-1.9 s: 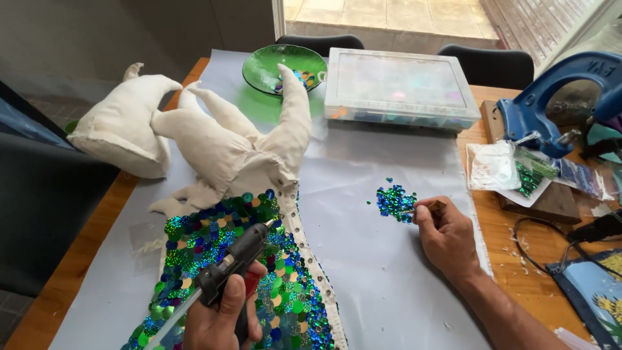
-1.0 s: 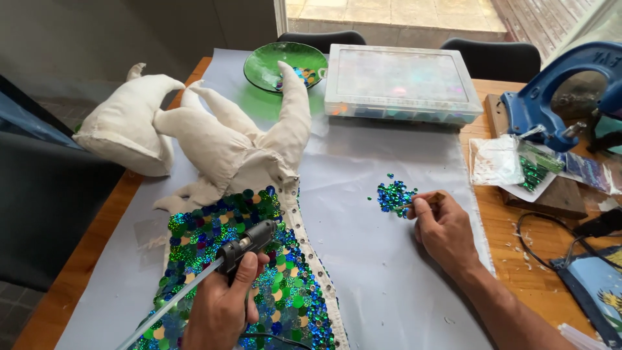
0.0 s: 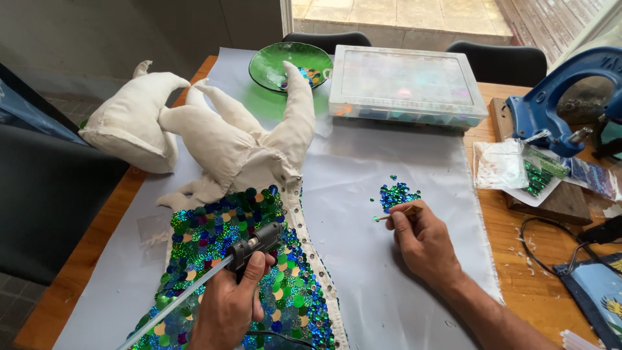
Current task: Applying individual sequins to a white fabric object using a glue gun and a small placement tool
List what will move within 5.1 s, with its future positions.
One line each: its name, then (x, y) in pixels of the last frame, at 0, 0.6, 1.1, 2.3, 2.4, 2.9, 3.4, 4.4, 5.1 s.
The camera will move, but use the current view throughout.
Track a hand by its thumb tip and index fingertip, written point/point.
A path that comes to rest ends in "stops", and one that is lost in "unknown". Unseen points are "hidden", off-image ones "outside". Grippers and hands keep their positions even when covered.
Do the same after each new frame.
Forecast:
black hot glue gun: (255, 247) (257, 240) (262, 241) (258, 244) (258, 241) (263, 239) (263, 242) (270, 238) (253, 250)
small wooden-handled placement tool: (398, 213) (348, 203) (360, 199) (361, 215) (361, 216) (359, 217) (359, 215) (361, 213) (313, 228)
small green sequin: (375, 219) (324, 218) (339, 213) (336, 214) (336, 215) (336, 214) (336, 213) (336, 212) (284, 225)
left hand: (257, 253)/(278, 265) (261, 244)/(276, 265) (266, 247)/(281, 266) (262, 249)/(275, 266) (264, 244)/(276, 265) (269, 243)/(278, 263) (270, 246)/(278, 267) (280, 240)/(275, 273) (256, 261)/(276, 264)
right hand: (397, 215)/(391, 213) (343, 198)/(342, 204) (357, 197)/(354, 202) (356, 218)/(353, 220) (355, 219)/(353, 219) (353, 220)/(348, 218) (351, 217)/(347, 218) (354, 215)/(349, 214) (304, 228)/(299, 230)

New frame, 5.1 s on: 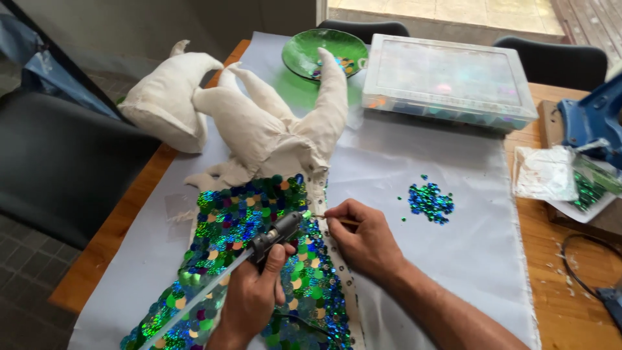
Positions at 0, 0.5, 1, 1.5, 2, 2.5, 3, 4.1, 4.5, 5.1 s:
black hot glue gun: (275, 236) (275, 236) (273, 238) (272, 238) (273, 239) (277, 238) (289, 233) (282, 237) (279, 235) (273, 237)
small wooden-handled placement tool: (337, 220) (334, 222) (409, 202) (439, 230) (439, 226) (371, 227) (353, 222) (340, 225) (336, 224) (428, 230)
small blue sequin: hidden hidden hidden hidden hidden (343, 215) (326, 211) (316, 218) hidden hidden
left hand: (278, 247)/(296, 253) (277, 248)/(296, 254) (275, 248)/(295, 255) (273, 249)/(293, 254) (274, 250)/(293, 254) (281, 247)/(297, 257) (296, 240)/(301, 266) (285, 246)/(302, 254) (283, 245)/(300, 253) (275, 246)/(296, 252)
right hand: (328, 219)/(323, 220) (322, 222)/(320, 225) (394, 205)/(391, 198) (429, 227)/(427, 225) (431, 223)/(430, 223) (361, 228)/(358, 227) (343, 220)/(342, 223) (330, 226)/(330, 226) (330, 227)/(334, 231) (419, 229)/(417, 229)

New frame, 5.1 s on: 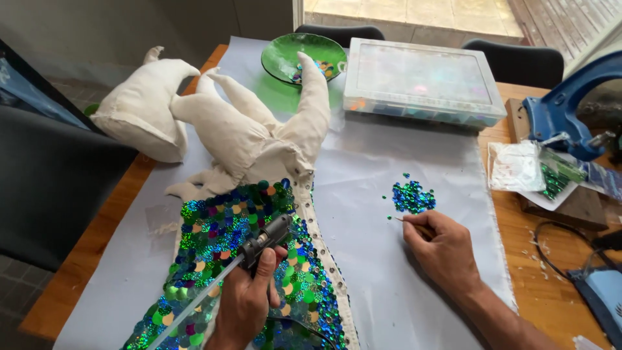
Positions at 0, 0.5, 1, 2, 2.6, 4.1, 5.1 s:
black hot glue gun: (264, 242) (266, 240) (273, 236) (272, 238) (269, 238) (262, 234) (274, 234)
small wooden-handled placement tool: (415, 226) (415, 223) (350, 222) (329, 222) (320, 224) (405, 206) (333, 213)
small green sequin: (390, 218) (391, 215) (324, 216) (305, 218) hidden hidden hidden
small green sequin: (384, 197) (384, 197) (384, 197) (384, 197) (384, 197) (385, 198) (309, 205)
left hand: (267, 251)/(288, 256) (269, 249)/(288, 254) (279, 244)/(292, 261) (277, 247)/(291, 259) (275, 247)/(291, 259) (266, 243)/(286, 250) (285, 240)/(280, 262)
right hand: (407, 225)/(404, 225) (407, 223)/(403, 221) (339, 225)/(334, 222) (319, 222)/(315, 220) (314, 224)/(313, 227) (399, 206)/(396, 203) (322, 212)/(318, 211)

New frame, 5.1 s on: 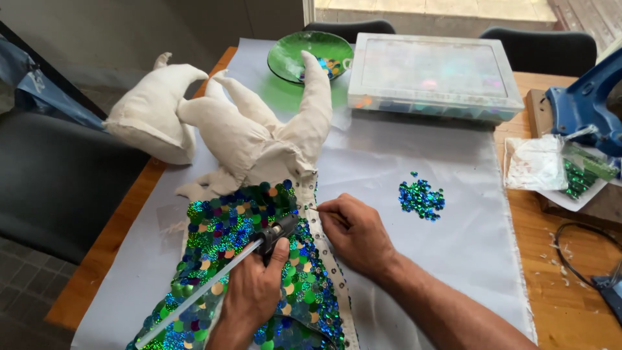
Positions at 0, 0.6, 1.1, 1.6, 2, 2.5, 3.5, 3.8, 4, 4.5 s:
small wooden-handled placement tool: (332, 214) (325, 219) (317, 220) (406, 208) (431, 221) (435, 220) (392, 215) (387, 214) (385, 213) (366, 201)
small green sequin: hidden hidden hidden hidden hidden hidden (373, 204) (373, 204) (370, 204) (338, 192)
left hand: (285, 241)/(282, 262) (275, 243)/(290, 255) (272, 245)/(288, 255) (268, 246)/(288, 255) (270, 247)/(287, 252) stops
right hand: (321, 213)/(317, 212) (314, 218)/(312, 215) (309, 219)/(306, 218) (398, 209)/(396, 203) (423, 221)/(418, 218) (426, 219)/(421, 216) (384, 215)/(382, 210) (380, 213)/(378, 210) (377, 212)/(377, 208) (355, 201)/(351, 198)

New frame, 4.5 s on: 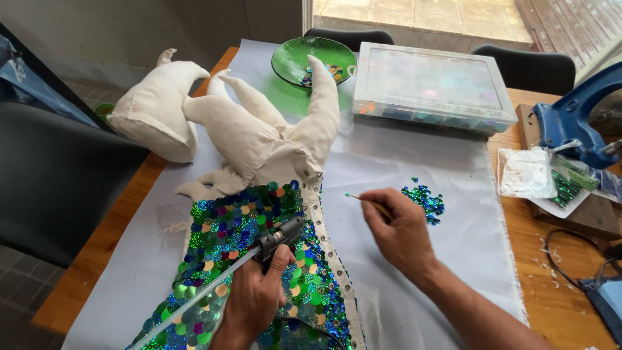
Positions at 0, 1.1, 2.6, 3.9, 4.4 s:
small wooden-handled placement tool: (374, 204) (348, 210) (373, 203) (384, 215) (385, 215)
small green sequin: (347, 194) (327, 200) hidden hidden hidden
left hand: (283, 248)/(295, 264) (296, 242)/(287, 261) (277, 248)/(295, 259) (289, 249)/(297, 269) (297, 244)/(291, 268)
right hand: (364, 204)/(359, 201) (338, 207)/(335, 203) (365, 203)/(359, 200) (378, 216)/(374, 212) (380, 215)/(374, 212)

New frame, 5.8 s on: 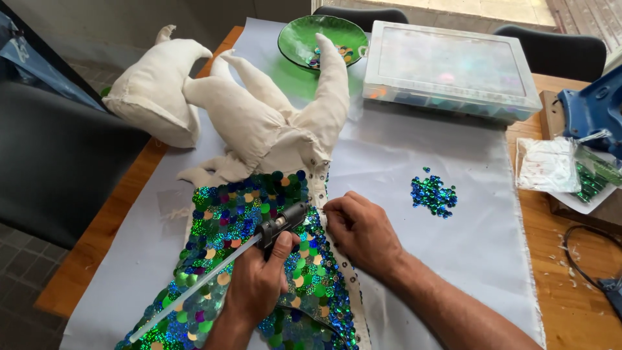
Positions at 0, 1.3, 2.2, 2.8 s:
small wooden-handled placement tool: (335, 212) (461, 226) (381, 220) (345, 206)
small blue-green sequin: hidden hidden (351, 212) (318, 201)
left hand: (285, 235)/(301, 247) (279, 234)/(298, 243) (282, 232)/(298, 246) (298, 229)/(293, 255)
right hand: (329, 213)/(325, 213) (453, 224)/(448, 223) (371, 220)/(364, 218) (332, 204)/(328, 203)

